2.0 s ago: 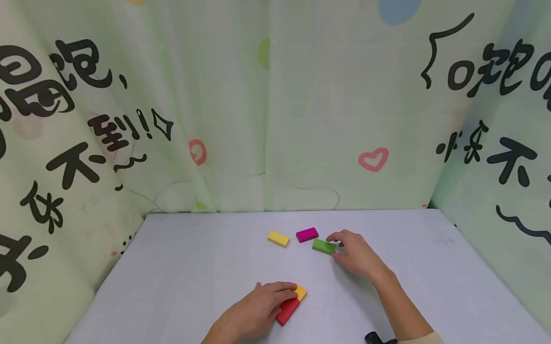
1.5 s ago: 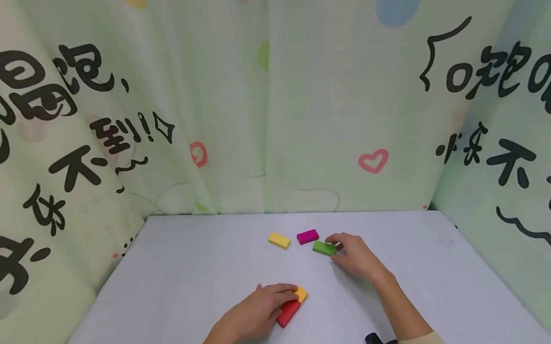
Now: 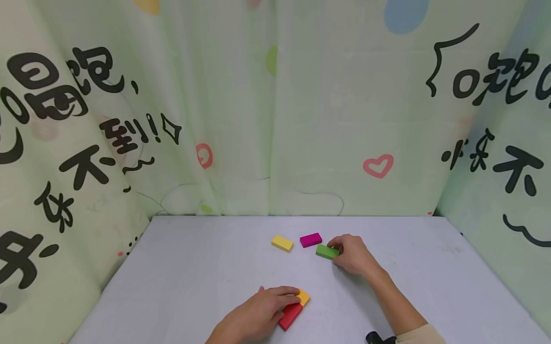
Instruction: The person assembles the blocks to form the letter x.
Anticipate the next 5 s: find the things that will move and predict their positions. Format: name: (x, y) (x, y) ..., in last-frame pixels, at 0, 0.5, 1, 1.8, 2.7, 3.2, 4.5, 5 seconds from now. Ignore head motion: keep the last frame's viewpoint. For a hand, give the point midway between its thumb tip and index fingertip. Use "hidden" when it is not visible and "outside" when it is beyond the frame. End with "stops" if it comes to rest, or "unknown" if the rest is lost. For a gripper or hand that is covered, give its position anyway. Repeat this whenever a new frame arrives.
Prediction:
green rectangular block: (327, 252) (328, 252) (330, 253) (329, 256) (329, 266) (331, 273) (330, 304) (327, 307)
right hand: (337, 252) (338, 252) (340, 252) (340, 256) (340, 265) (341, 273) (345, 301) (338, 307)

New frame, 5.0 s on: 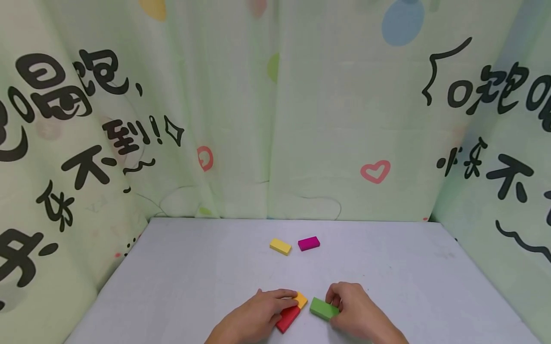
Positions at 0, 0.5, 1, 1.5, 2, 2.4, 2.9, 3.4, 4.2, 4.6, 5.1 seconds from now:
right hand: (336, 310) (331, 316) (326, 315) (325, 316) (324, 315) (323, 314) (321, 313) (320, 310) (319, 303) (322, 291) (322, 278)

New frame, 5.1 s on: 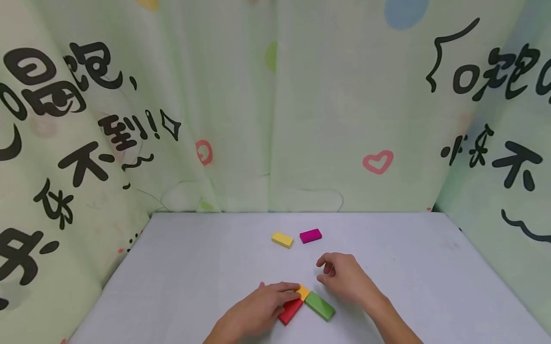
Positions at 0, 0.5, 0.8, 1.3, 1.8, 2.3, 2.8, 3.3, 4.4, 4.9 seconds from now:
right hand: (324, 271) (326, 262) (323, 256) (322, 252) (323, 252) (323, 249) (325, 244) (326, 239) (325, 230) (322, 231)

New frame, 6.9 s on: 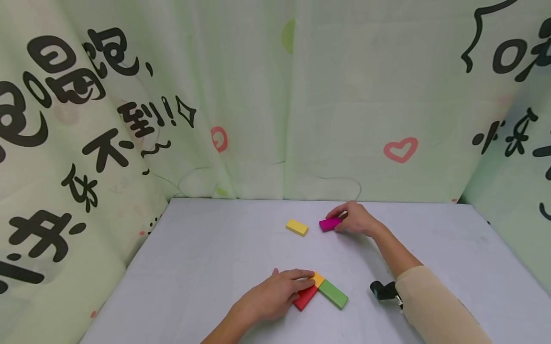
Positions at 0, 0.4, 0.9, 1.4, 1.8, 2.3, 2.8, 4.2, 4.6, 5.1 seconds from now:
magenta rectangular block: (331, 224) (334, 225) (338, 229) (337, 236) (333, 242) (331, 249) (330, 255) (330, 265) stops
right hand: (337, 223) (340, 223) (344, 227) (344, 234) (340, 240) (337, 247) (336, 252) (335, 261) stops

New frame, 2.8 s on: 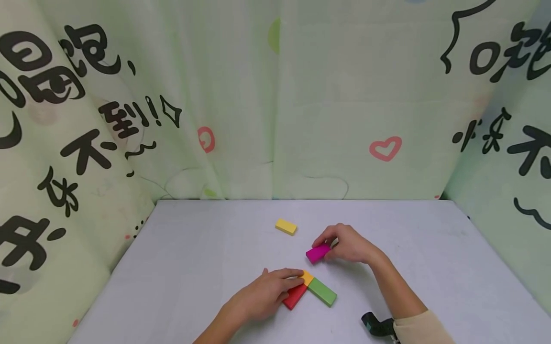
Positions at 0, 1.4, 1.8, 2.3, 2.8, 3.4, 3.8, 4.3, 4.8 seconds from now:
magenta rectangular block: (319, 253) (319, 262) stops
right hand: (325, 250) (324, 259) (323, 260) stops

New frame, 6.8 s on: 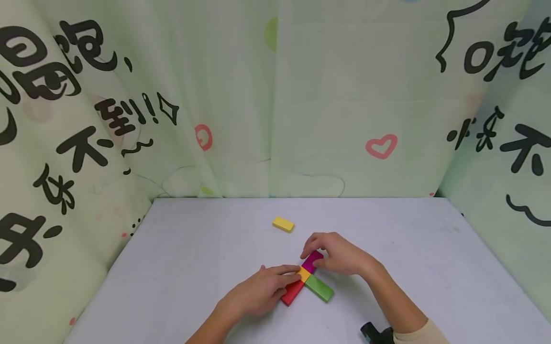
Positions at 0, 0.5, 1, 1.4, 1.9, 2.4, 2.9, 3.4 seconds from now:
left hand: (302, 282) (300, 280) (292, 275) (289, 274) (284, 266) (283, 256) (287, 243) (289, 232)
right hand: (314, 259) (321, 271) (324, 282) stops

